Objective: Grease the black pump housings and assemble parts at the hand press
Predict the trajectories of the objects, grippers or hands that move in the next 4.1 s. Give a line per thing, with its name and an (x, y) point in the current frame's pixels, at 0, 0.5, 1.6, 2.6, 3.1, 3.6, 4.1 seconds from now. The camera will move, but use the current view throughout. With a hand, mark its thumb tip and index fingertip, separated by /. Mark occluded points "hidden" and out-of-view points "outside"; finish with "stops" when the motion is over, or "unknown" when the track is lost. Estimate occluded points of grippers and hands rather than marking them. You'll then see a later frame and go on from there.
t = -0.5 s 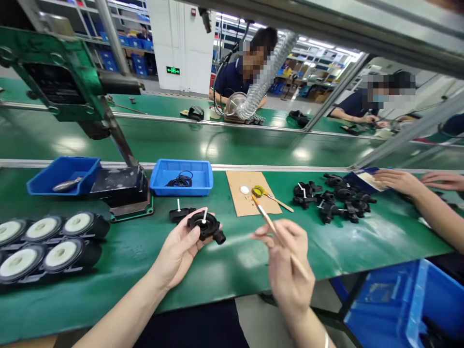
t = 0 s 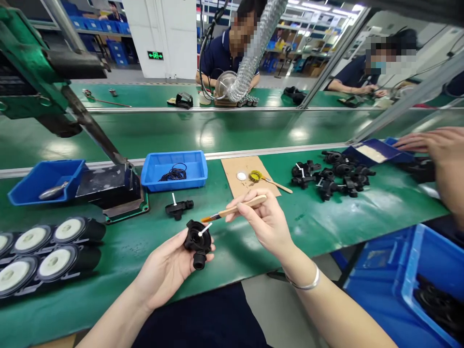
wooden-handled brush with orange bristles: (233, 209) (233, 209) (228, 211) (240, 217) (239, 221) (234, 221) (255, 212)
left hand: (190, 229)/(207, 227) (192, 228)/(211, 236) (194, 229)/(213, 234) (203, 250)/(198, 220) (197, 246)/(203, 227) (193, 242)/(195, 246) (201, 253)/(199, 230)
right hand: (241, 205)/(247, 203) (241, 204)/(244, 200) (232, 216)/(235, 211) (235, 223)/(245, 220) (240, 217)/(245, 213) (239, 210)/(241, 211) (254, 216)/(260, 216)

